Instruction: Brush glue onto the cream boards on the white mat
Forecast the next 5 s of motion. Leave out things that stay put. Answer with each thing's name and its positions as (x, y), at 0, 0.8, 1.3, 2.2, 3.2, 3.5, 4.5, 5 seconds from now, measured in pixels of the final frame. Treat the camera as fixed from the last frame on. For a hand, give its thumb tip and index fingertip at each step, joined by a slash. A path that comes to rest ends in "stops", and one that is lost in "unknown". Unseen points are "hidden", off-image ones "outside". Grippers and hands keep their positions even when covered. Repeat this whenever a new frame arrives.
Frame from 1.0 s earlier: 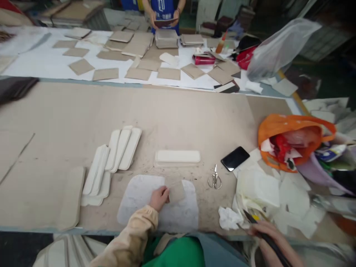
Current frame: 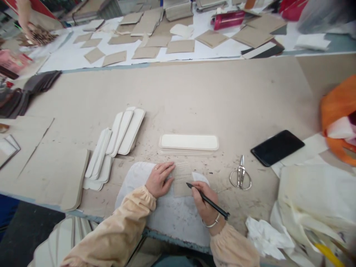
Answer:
black pen: (207, 200) (200, 200) (198, 201) (199, 201) (200, 202) (201, 202) (199, 194) (222, 189)
left hand: (172, 179)/(176, 166) (171, 177)/(175, 167) (171, 177)/(175, 166) (171, 177)/(175, 166) (171, 177)/(175, 166) (171, 177)/(176, 166) (165, 171)/(171, 163) (167, 171)/(171, 165)
right hand: (195, 189)/(192, 186) (188, 190)/(187, 189) (187, 189)/(186, 189) (188, 188)/(187, 188) (188, 189)/(187, 190) (189, 189)/(188, 188) (193, 186)/(190, 180) (219, 185)/(218, 172)

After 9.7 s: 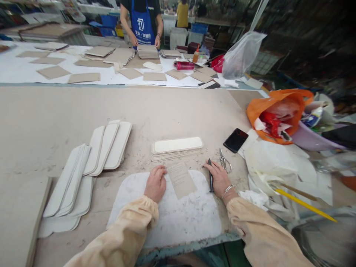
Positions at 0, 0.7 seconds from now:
left hand: (161, 176)/(167, 173) (164, 178)/(174, 172)

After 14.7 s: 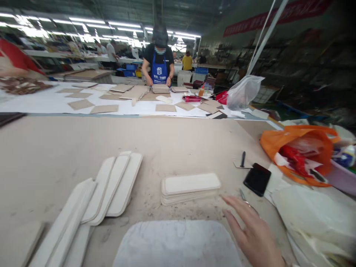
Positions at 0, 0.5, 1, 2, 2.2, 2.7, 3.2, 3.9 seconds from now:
small stack of long cream boards: (191, 185) (191, 185) (191, 185) (196, 187) (196, 186) (192, 185) (195, 185) (199, 189)

